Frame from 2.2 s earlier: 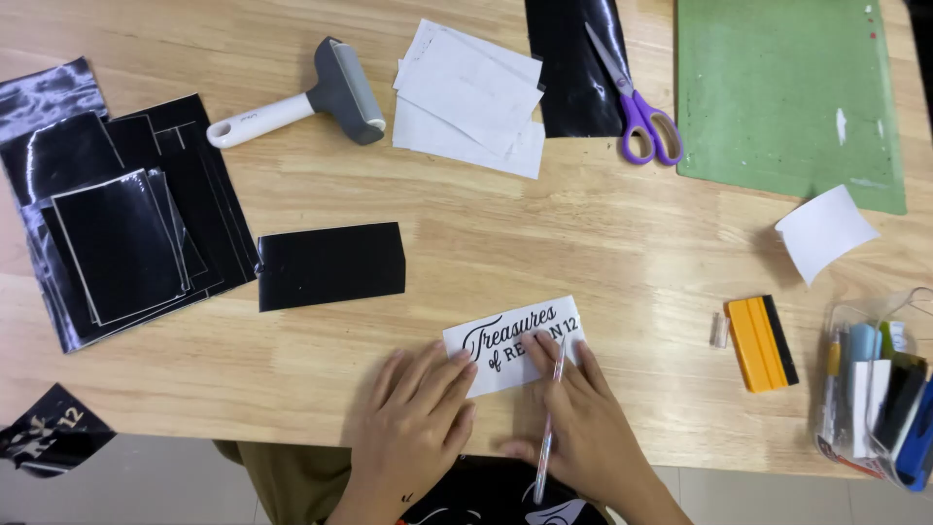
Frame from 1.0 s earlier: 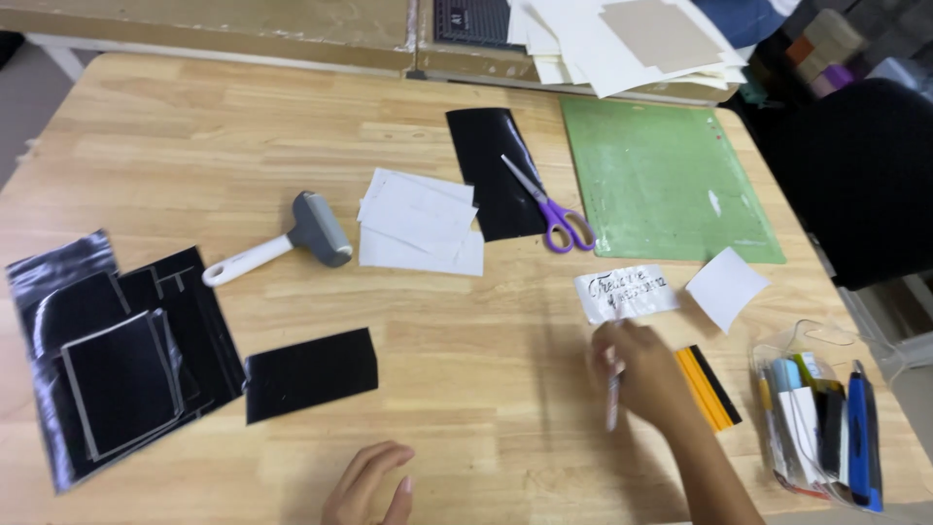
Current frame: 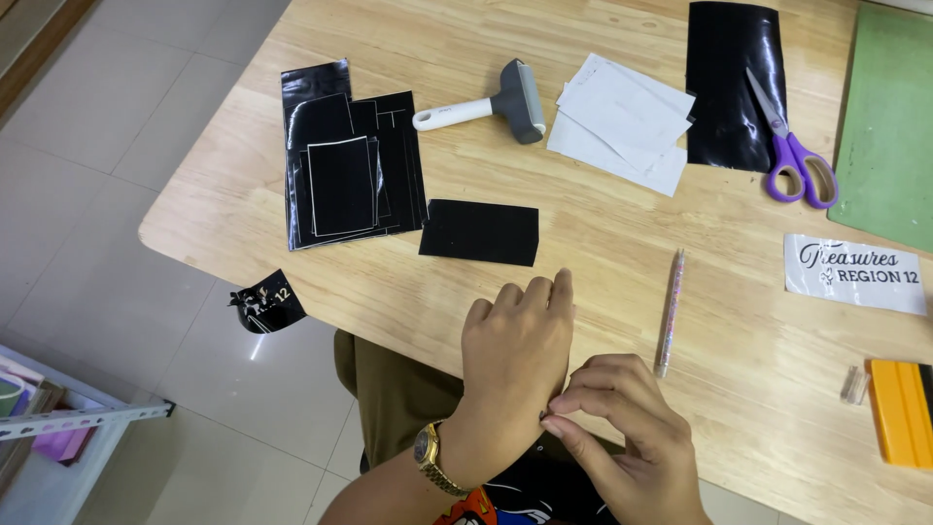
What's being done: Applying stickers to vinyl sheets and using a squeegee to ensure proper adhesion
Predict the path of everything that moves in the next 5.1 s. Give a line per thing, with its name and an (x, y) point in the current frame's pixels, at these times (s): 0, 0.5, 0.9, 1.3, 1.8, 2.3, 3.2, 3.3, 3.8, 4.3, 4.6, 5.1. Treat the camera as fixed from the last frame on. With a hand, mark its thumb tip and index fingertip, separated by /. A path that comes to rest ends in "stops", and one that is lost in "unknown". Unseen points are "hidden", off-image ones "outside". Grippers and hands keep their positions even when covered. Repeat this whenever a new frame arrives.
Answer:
left hand: (543, 304)/(556, 280) (539, 311)/(558, 277) (542, 314)/(559, 278) (546, 315)/(564, 283) (542, 315)/(561, 287) (539, 304)/(551, 296) (281, 324)/(289, 302) (236, 356)/(237, 335) (255, 359)/(259, 341) (267, 342)/(253, 320) (272, 340)/(261, 319) (276, 340)/(262, 318)
right hand: (543, 420)/(550, 407) (548, 421)/(552, 419) (552, 426)/(550, 428) (551, 419)/(556, 412) (557, 425)/(554, 435) (537, 399)/(534, 395) (368, 353)/(378, 361) (326, 332)/(340, 341) (288, 284)/(279, 283) (280, 287)/(265, 285) (273, 298)/(283, 294) (271, 290)/(271, 293)

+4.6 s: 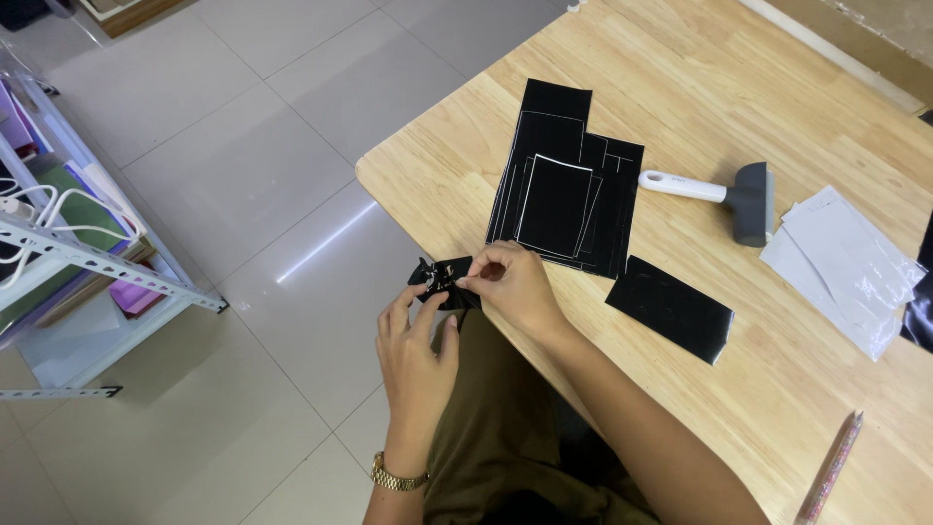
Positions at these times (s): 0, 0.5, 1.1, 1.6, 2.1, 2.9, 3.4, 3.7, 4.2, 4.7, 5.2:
left hand: (450, 321)/(447, 297) (453, 322)/(449, 297) (450, 321)/(444, 292) (558, 372)/(550, 335) outside/(606, 524) outside/(646, 515) (544, 332)/(541, 335) (458, 262)/(459, 266) (448, 272)/(455, 274) (431, 282)/(462, 264) (477, 283)/(490, 298)
right hand: (457, 280)/(471, 282) (463, 273)/(457, 274) (455, 292)/(461, 288) (653, 322)/(577, 372) outside outside outside/(748, 518) (808, 523)/(777, 507) (804, 506)/(776, 497) (790, 465)/(764, 471) (820, 487)/(789, 491)

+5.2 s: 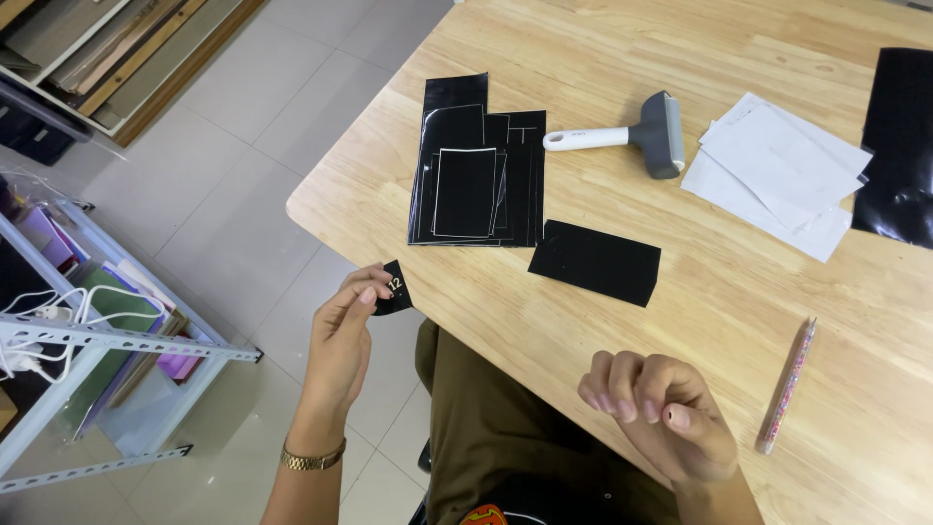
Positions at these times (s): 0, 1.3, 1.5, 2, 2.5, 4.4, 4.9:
small black vinyl rectangle: (595, 262) (595, 262) (595, 262) (595, 262) (595, 262) (656, 302) (696, 345)
left hand: (372, 290)/(387, 300) (384, 298)/(378, 299) (398, 309)/(391, 305) (393, 301)/(402, 293) (444, 339)/(454, 333) (666, 389)/(654, 324) (696, 423)/(724, 383)
right hand: (666, 413)/(653, 423) (677, 410)/(661, 421) (638, 382)/(629, 401) (630, 379)/(621, 398) (613, 430)/(600, 448) unknown

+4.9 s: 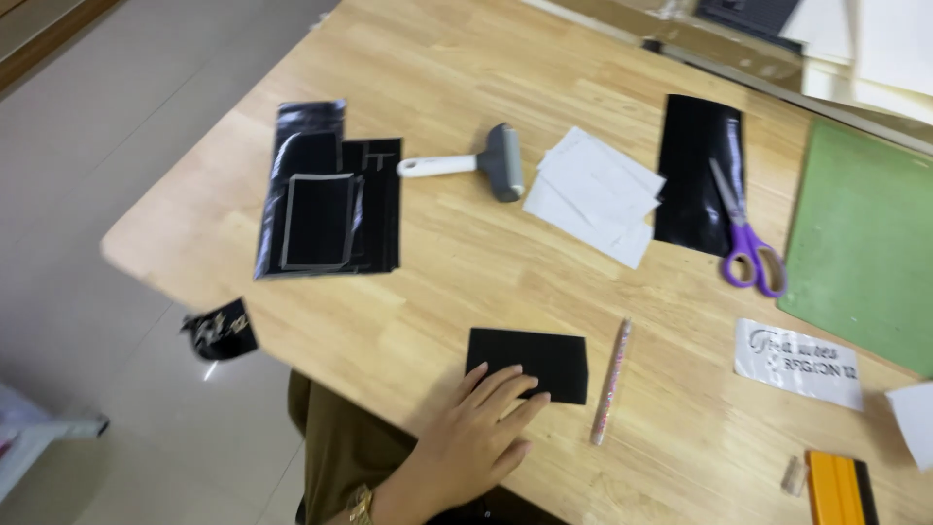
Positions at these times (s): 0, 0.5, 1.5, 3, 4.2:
pink weeding pen: (611, 381) (647, 389) (753, 449) (758, 432) (758, 432)
small black vinyl rectangle: (526, 365) (523, 386) (583, 399) stops
narrow white transfer tape sheet: hidden hidden hidden (722, 296) (767, 281)
wide white transfer tape sheet: (596, 187) (596, 187) (598, 191) (629, 254) (588, 198)
left hand: (525, 439)/(546, 398) (526, 433)/(543, 399) (600, 239)/(597, 202) (614, 235)/(620, 221) (561, 221)/(573, 229)
right hand: (641, 512)/(659, 480) (616, 435)/(612, 427) (718, 505)/(703, 484) (733, 322)/(733, 304) (762, 336)/(784, 334)

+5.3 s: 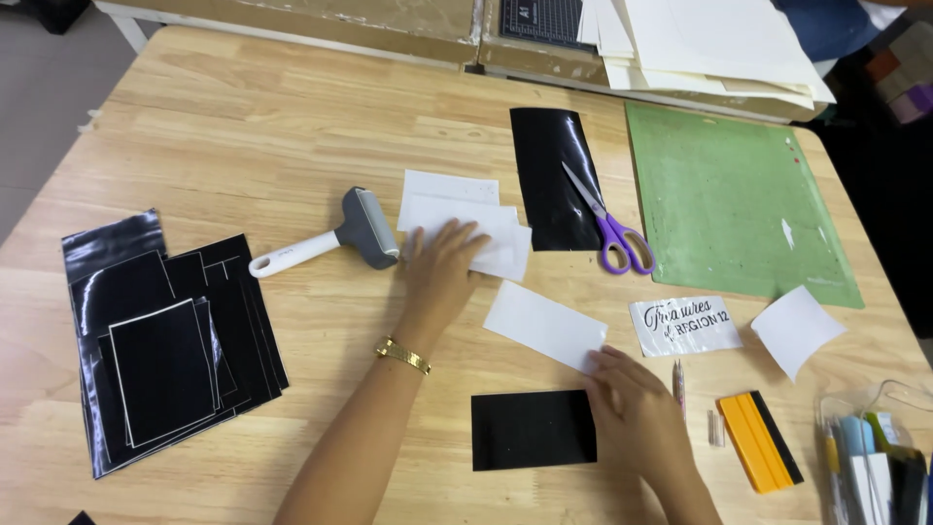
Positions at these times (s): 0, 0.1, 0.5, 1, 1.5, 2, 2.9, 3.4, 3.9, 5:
narrow white transfer tape sheet: (545, 325) (548, 330) (540, 345) (544, 435) (538, 422) (536, 423) (561, 415) (560, 411) (558, 420) outside
left hand: (476, 273)/(489, 237) (479, 273)/(483, 229) (518, 336)/(513, 283) (504, 442)/(485, 378) (495, 423)/(479, 376) (492, 420)/(482, 380) (496, 404)/(477, 375) (495, 407)/(478, 376) (484, 438)/(472, 400) outside
right hand: (585, 385)/(586, 373) (589, 375)/(600, 352) (568, 360)/(581, 335) (584, 450)/(585, 427) (573, 441)/(580, 423) (574, 440)/(578, 427) (625, 433)/(642, 442) (633, 418)/(645, 421) (626, 424)/(650, 390) outside

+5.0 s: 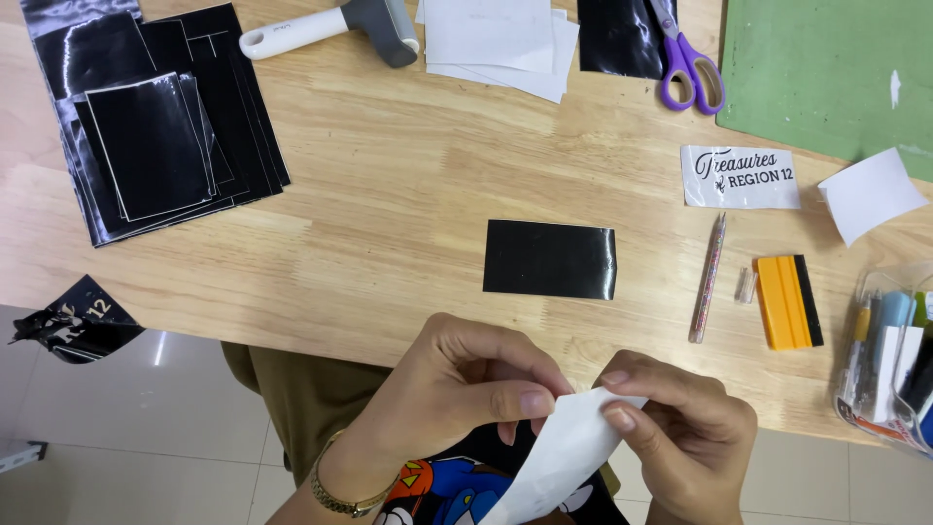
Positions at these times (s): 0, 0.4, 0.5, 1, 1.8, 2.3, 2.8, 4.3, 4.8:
narrow white transfer tape sheet: (561, 452) (563, 450) (563, 450) (555, 441) (581, 422) (581, 421) (576, 405) (554, 376) (562, 367)
left hand: (557, 400)/(567, 392) (558, 398)/(564, 394) (560, 399)/(565, 396) (561, 386)/(568, 389) (551, 381)/(562, 382) (551, 383)/(558, 392) (546, 381)/(547, 390) (555, 368)/(549, 383) (547, 364)/(551, 379)
right hand: (611, 409)/(608, 385) (610, 411)/(605, 387) (611, 410)/(603, 385) (600, 397)/(594, 376) (616, 383)/(610, 367) (612, 381)/(603, 367) (599, 371)/(591, 360) (554, 377)/(559, 361) (559, 377)/(562, 379)

